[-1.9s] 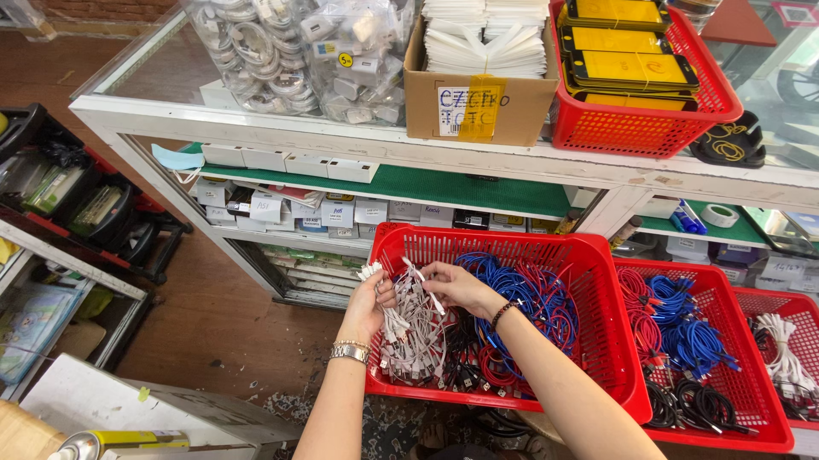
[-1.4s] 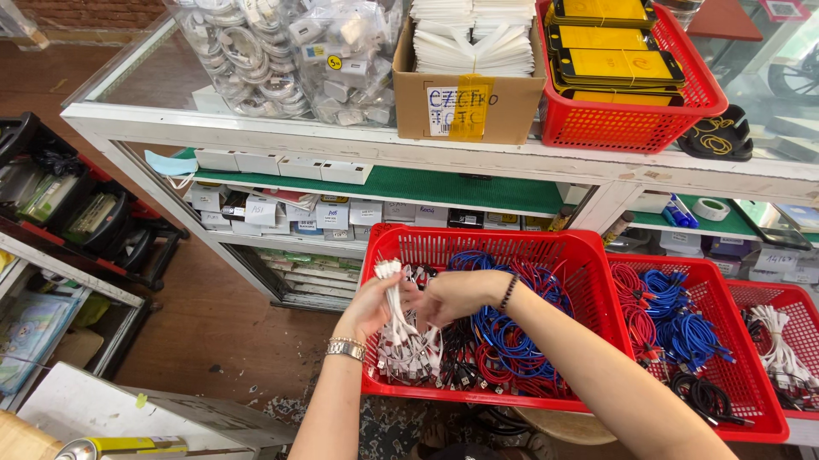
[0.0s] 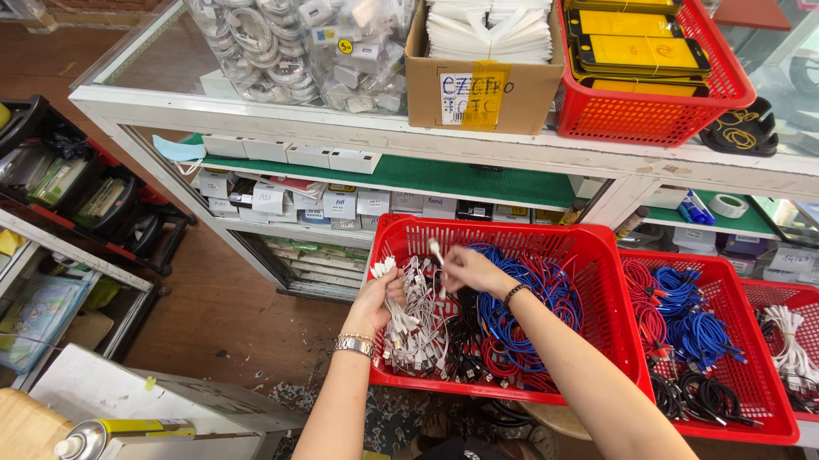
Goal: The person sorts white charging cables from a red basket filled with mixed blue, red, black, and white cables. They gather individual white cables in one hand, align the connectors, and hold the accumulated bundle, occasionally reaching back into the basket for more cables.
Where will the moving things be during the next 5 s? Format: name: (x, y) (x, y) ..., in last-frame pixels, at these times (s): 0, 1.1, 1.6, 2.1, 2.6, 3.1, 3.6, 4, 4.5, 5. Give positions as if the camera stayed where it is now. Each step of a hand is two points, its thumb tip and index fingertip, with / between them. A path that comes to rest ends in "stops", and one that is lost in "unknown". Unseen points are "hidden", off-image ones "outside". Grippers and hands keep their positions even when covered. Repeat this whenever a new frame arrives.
thick bundle of white cables: (392, 294) (412, 287) (392, 281) (404, 288) (409, 283) (413, 290) (402, 306) (371, 294) (385, 293) (393, 283)
left hand: (395, 266)/(401, 273) (415, 260)/(423, 266) (400, 259)/(399, 269) (399, 261)/(407, 268) (401, 258)/(417, 259) (412, 261)/(422, 268) (413, 263)/(408, 277) (369, 261)/(374, 272) (380, 251)/(384, 270) (389, 248)/(394, 263)
right hand: (443, 264)/(444, 269) (419, 246)/(409, 228) (421, 267)/(434, 277) (442, 327)/(448, 318) (421, 274)/(422, 283) (425, 249)/(419, 237) (394, 261)/(394, 255) (395, 299)/(384, 288) (409, 258)/(413, 239) (403, 280)/(408, 271)

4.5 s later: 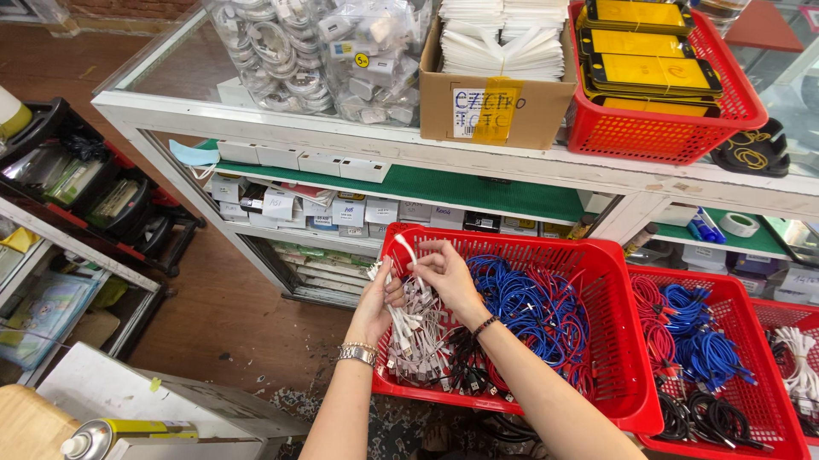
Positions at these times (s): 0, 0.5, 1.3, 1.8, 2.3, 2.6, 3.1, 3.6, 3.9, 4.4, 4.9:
thick bundle of white cables: (390, 302) (398, 291) (383, 303) (390, 304) (387, 298) (370, 302) (398, 311) (387, 291) (375, 294) (382, 296) (405, 307)
left hand: (386, 259)/(390, 278) (395, 256)/(400, 271) (377, 266)/(381, 280) (386, 260)/(391, 277) (382, 260)/(385, 283) (363, 261)/(365, 279) (395, 263)/(404, 282) (383, 257)/(391, 269) (367, 254)/(374, 266) (386, 262)/(385, 277) (399, 259)/(416, 281)
right hand: (416, 267)/(420, 248) (409, 289)/(414, 280) (407, 330)/(397, 314) (420, 271)/(422, 260) (419, 267)/(422, 268) (392, 332)/(389, 324) (429, 248)/(432, 225) (425, 295)/(410, 295) (402, 337)/(404, 334) (424, 280)/(423, 286) (405, 284)/(402, 267)

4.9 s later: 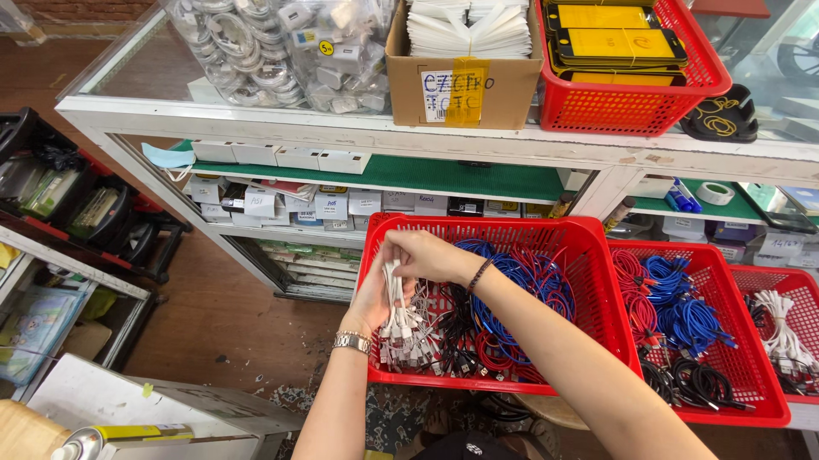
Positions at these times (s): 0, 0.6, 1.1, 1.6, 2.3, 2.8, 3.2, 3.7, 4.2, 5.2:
thick bundle of white cables: (394, 296) (369, 297) (374, 295) (390, 280) (363, 294) (385, 282) (413, 276) (442, 294) (438, 297) (523, 278)
left hand: (386, 250)/(404, 270) (370, 264)/(375, 270) (379, 260)/(385, 267) (396, 251)/(407, 259) (350, 257)/(358, 269) (384, 247)/(393, 262) (420, 250)/(432, 259) (459, 272)/(460, 281) (465, 274)/(449, 285) (552, 283)/(546, 274)
right hand: (392, 274)/(388, 258) (412, 316)/(409, 306) (415, 261)/(413, 252) (398, 275)/(406, 235) (422, 298)/(412, 291) (414, 256)/(413, 247) (418, 267)/(424, 244) (425, 237)/(418, 246) (425, 264)/(423, 257) (519, 246)/(528, 244)

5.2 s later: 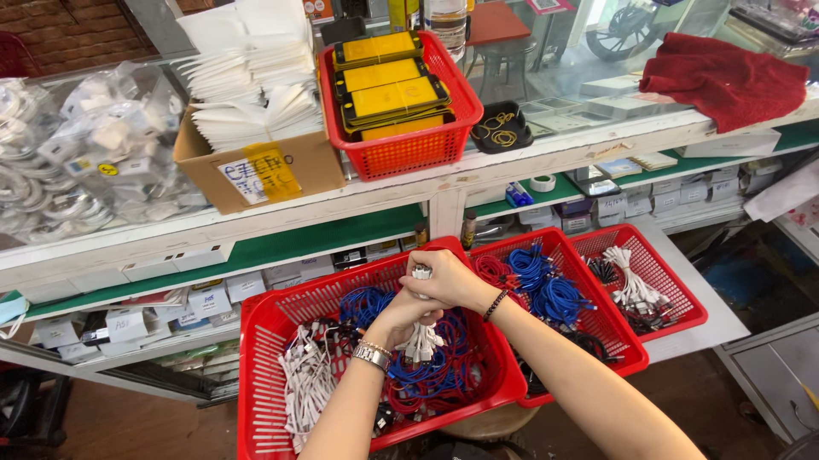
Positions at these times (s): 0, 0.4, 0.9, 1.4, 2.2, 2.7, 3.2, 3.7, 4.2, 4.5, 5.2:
thick bundle of white cables: (421, 310) (471, 272) (500, 263) (517, 242) (532, 234) (527, 259) (477, 265) (481, 256) (506, 268) (525, 280) (547, 261)
yellow rubber band: hidden hidden hidden hidden hidden hidden hidden (477, 138) (513, 237) (548, 250) (552, 259)
left hand: (450, 304)/(444, 297) (473, 264)/(486, 271) (500, 252)/(512, 253) (509, 258)/(501, 255) (464, 284)/(463, 277) (539, 237)/(547, 248) (482, 248)/(485, 256) (482, 237)/(490, 244) (507, 240)/(518, 254) (533, 261)/(533, 272) (544, 269)/(533, 272)
right hand: (404, 283)/(414, 277) (458, 240)/(465, 233) (488, 222)/(496, 224) (501, 212)/(512, 207) (519, 203)/(530, 195) (509, 218)/(515, 218) (492, 152)/(492, 150) (479, 127)/(482, 128) (519, 234)/(519, 237) (574, 240)/(566, 239) (556, 273)/(547, 270)

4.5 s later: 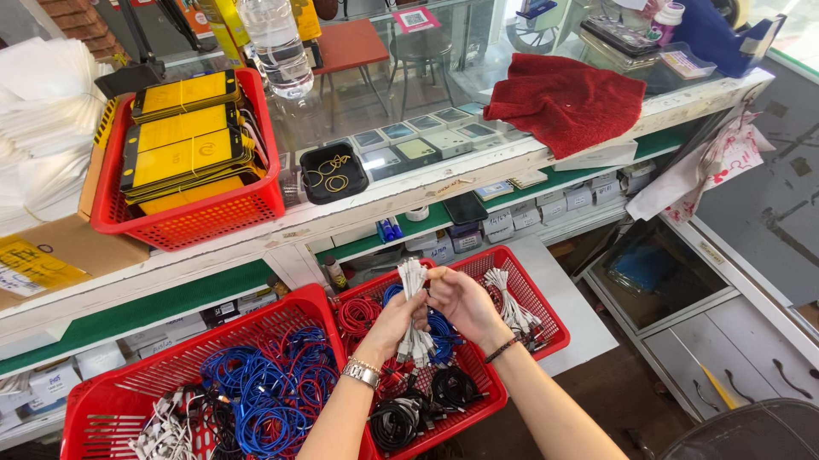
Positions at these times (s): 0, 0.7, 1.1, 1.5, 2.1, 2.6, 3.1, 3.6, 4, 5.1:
thick bundle of white cables: (415, 312) (433, 291) (402, 298) (429, 300) (444, 299) (434, 306) (414, 292) (426, 294) (424, 308) (501, 298)
yellow rubber band: (426, 284) (433, 291) (437, 296) (433, 295) (436, 294) (440, 294) (435, 281) (428, 289) (424, 301) hidden
left hand: (421, 291)/(422, 303) (431, 300)/(424, 302) (418, 282)/(421, 293) (429, 289)/(442, 292) (441, 311)/(435, 316) (439, 294)/(441, 294) (403, 274)/(423, 270) (429, 291)/(430, 284) (431, 291)/(427, 282) (484, 305)/(497, 286)
right hand: (452, 270)/(441, 271) (435, 307)/(432, 302) (448, 314)/(475, 319) (468, 286)/(453, 267) (433, 308)/(432, 280) (453, 283)/(456, 288) (519, 271)/(505, 286) (439, 275)/(429, 253) (436, 264)/(437, 245) (517, 296)/(514, 283)

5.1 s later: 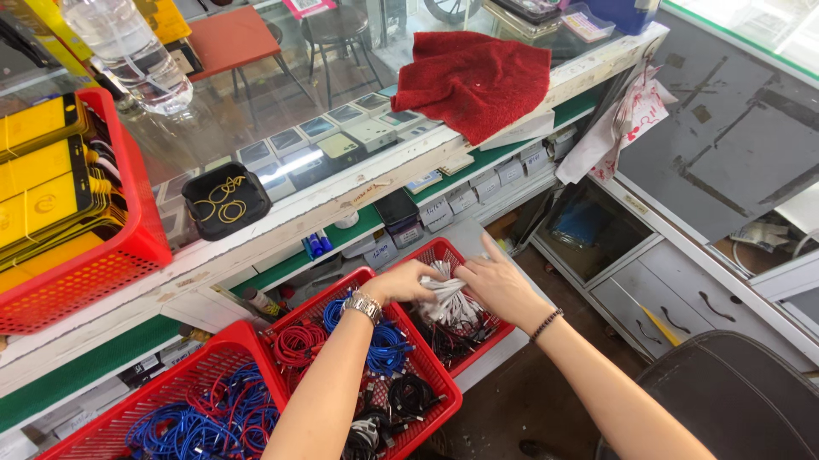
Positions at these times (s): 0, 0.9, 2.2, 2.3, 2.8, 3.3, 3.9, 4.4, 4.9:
left hand: (436, 300)/(447, 277) (403, 283)/(408, 278) outside outside outside/(134, 458) outside outside outside outside
right hand: (465, 288)/(460, 276) (428, 276)/(425, 267) outside outside outside outside outside outside outside

